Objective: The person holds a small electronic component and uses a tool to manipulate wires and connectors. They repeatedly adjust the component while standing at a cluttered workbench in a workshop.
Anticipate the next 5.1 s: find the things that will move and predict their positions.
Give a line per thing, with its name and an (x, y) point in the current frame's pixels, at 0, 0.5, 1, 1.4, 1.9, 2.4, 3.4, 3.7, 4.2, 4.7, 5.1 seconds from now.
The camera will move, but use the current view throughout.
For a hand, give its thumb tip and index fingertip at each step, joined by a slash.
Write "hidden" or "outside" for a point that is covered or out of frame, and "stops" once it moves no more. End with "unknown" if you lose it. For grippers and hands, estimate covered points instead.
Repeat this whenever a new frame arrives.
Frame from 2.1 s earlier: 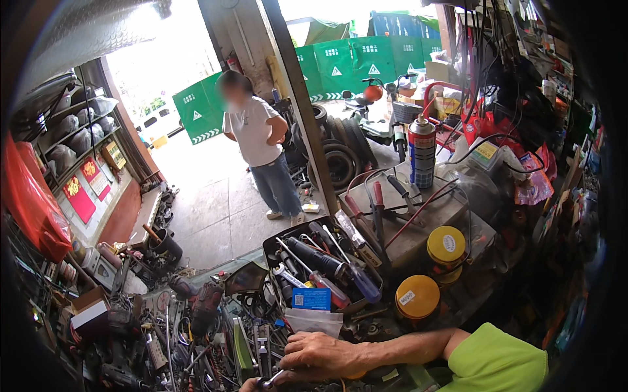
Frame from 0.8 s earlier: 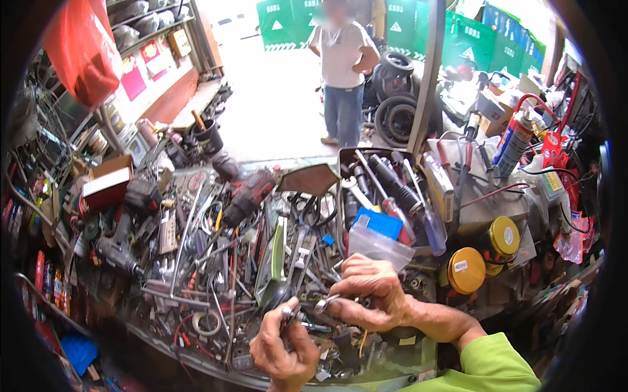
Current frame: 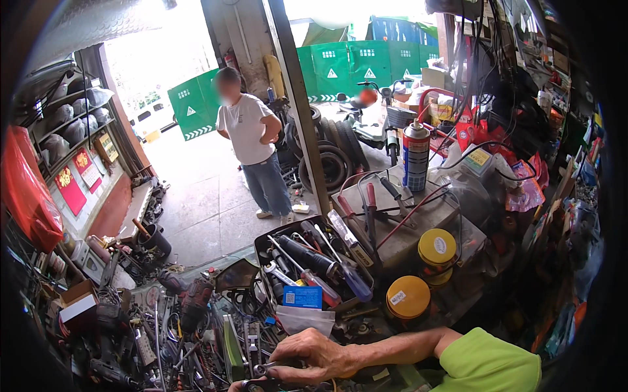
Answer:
small silver wrench: (278, 365) (277, 367) (278, 366) (278, 367) (278, 363) (269, 348) (277, 374) (278, 380) (284, 386) (281, 371) (283, 368)
black round horn with metal bracket: (271, 378) (272, 376) (268, 377) (267, 377) (267, 378) (256, 371) (267, 378) (263, 381) (256, 377) stops
left hand: (255, 385)/(249, 378) (241, 385)/(242, 379) (235, 387)/(235, 382) (239, 386)/(237, 381) (244, 384)/(239, 373) (257, 382)/(248, 371) (267, 382)/(255, 371) (261, 382)/(250, 373) (260, 383)/(248, 373) (267, 382)/(256, 370) (273, 381)/(261, 370)
right hand: (274, 372)/(270, 366) (274, 385)/(279, 375) (274, 389)/(280, 385) (273, 387)/(283, 385) (274, 384)/(284, 377) (275, 354)/(276, 351) (283, 378)/(273, 367) (277, 386)/(275, 385) (287, 390)/(283, 383) (289, 376)/(276, 362) (289, 374)/(277, 360)

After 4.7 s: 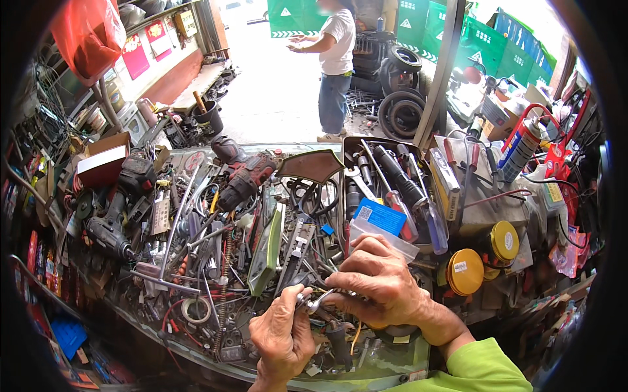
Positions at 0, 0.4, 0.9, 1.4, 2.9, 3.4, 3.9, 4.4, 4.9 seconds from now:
small silver wrench: (327, 295) (331, 292) (319, 298) (320, 295) (325, 278) (337, 274) (337, 274) (319, 284) (320, 278)
black round horn with metal bracket: (301, 293) (297, 289) (297, 294) (309, 295) (305, 273) (304, 270) (310, 267) (303, 276) (302, 263)
left hand: (302, 302)/(299, 282) (309, 303)/(305, 285) (294, 301)/(285, 284) (295, 301)/(292, 282) (295, 276)/(293, 255) (298, 282)/(299, 260) (305, 281)/(308, 260) (297, 281)/(294, 262) (291, 273)/(289, 254)
right hand: (331, 304)/(329, 282) (333, 301)/(332, 279) (315, 306)/(314, 296) (325, 303)/(334, 281) (324, 284)/(323, 272) (335, 283)/(345, 262) (335, 283)/(347, 264) (316, 287)/(314, 279) (322, 288)/(329, 272)

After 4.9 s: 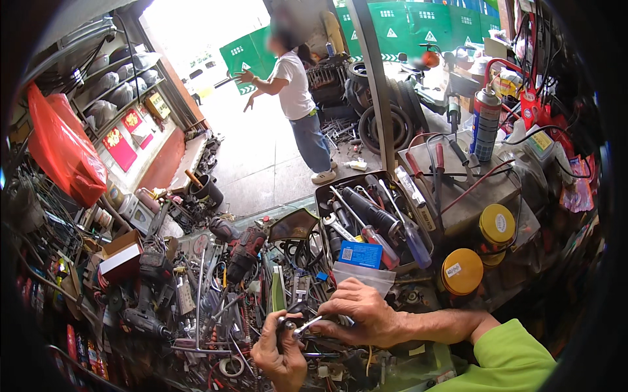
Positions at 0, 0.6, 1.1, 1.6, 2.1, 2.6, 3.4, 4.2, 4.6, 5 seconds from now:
black round horn with metal bracket: (295, 314) (301, 319) (300, 320) (302, 316) (307, 319) (308, 316) (309, 315) (307, 312) (310, 315) (305, 313)
left hand: (288, 323)/(283, 309) (294, 324)/(290, 309) (290, 324)/(287, 309) (286, 325)/(285, 309) (293, 325)/(294, 311) (299, 325)/(300, 309) (301, 325)/(300, 309) (295, 325)/(297, 308) (293, 323)/(296, 309) (290, 323)/(290, 308)
right hand: (318, 329)/(321, 315) (316, 327)/(321, 312) (311, 333)/(311, 333) (316, 331)/(318, 317) (321, 327)/(321, 308) (320, 325)/(321, 305) (322, 325)/(323, 308) (314, 329)/(314, 316) (314, 333)/(319, 332) (314, 331)/(317, 329)

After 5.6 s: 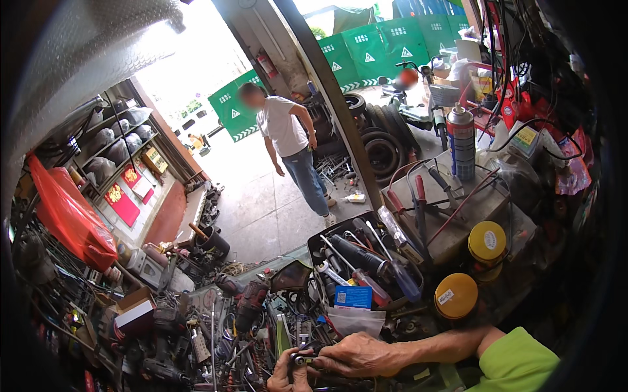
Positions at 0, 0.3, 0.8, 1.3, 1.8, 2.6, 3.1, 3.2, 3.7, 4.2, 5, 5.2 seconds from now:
black round horn with metal bracket: (310, 350) (310, 355) (310, 354) (311, 355) (312, 354) (313, 354) (310, 352) (311, 353) (302, 356) (309, 356) (307, 367) (309, 367)
left hand: (299, 360)/(299, 348) (299, 361)/(296, 347) (300, 360)/(297, 348) (301, 363)/(299, 349) (302, 362)/(300, 348) (303, 360)/(302, 348) (301, 361)/(300, 348) (297, 360)/(294, 347) (292, 362)/(285, 347) (297, 362)/(295, 348) (294, 378)/(288, 364) (293, 378)/(287, 363)

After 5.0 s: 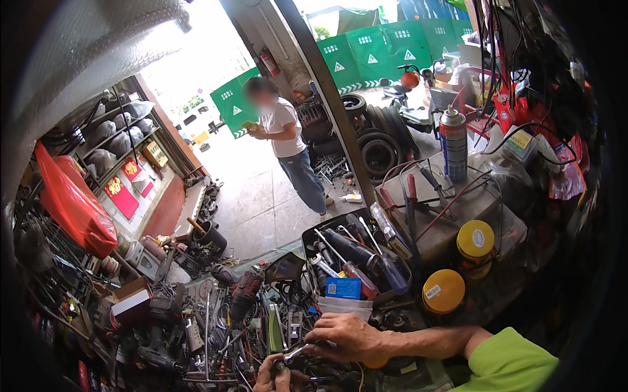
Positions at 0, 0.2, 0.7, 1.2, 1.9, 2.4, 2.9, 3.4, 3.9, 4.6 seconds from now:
small silver wrench: (305, 347) (307, 347) (302, 351) (301, 355) (302, 361) (302, 356) (308, 347) (332, 309) (319, 324) (322, 320)
black round horn with metal bracket: (296, 356) (298, 356) (297, 362) (298, 362) (300, 365) (302, 364) (297, 358) (316, 332) (310, 333) (305, 331)
left hand: (283, 366)/(277, 352) (282, 366)/(277, 351) (272, 366)/(274, 350) (273, 366)/(275, 346) (282, 367)/(280, 353) (292, 363)/(280, 350) (276, 367)/(266, 350) (266, 335)/(281, 317) (271, 340)/(271, 317) (277, 336)/(273, 327)

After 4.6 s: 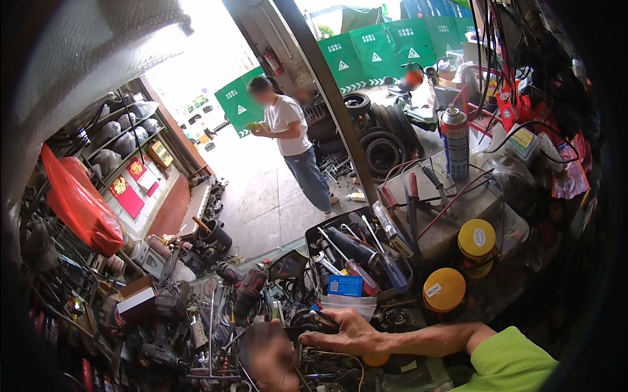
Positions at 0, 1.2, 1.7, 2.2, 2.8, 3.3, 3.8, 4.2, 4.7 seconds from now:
small silver wrench: (325, 317) (329, 304) (317, 311) (317, 313) (311, 339) (314, 339) (314, 340) (315, 342) (311, 350)
black round horn with metal bracket: (308, 327) (313, 318) (302, 326) (300, 327) (306, 340) (305, 343) stops
left hand: (280, 332)/(276, 323) (276, 331)/(288, 338) (269, 332)/(271, 336) (269, 331)/(276, 335) (285, 345)/(287, 332) (288, 351)/(291, 334) (291, 353)/(294, 337) (293, 358)/(293, 342) (287, 350)/(293, 342)
right hand: (304, 339)/(309, 332) (311, 332)/(315, 319) (304, 340)/(313, 336) (302, 337)/(312, 338) (309, 346)/(313, 336) (311, 348)/(316, 336) (310, 349)/(316, 335) (311, 351)/(318, 340) (313, 355)/(317, 346)

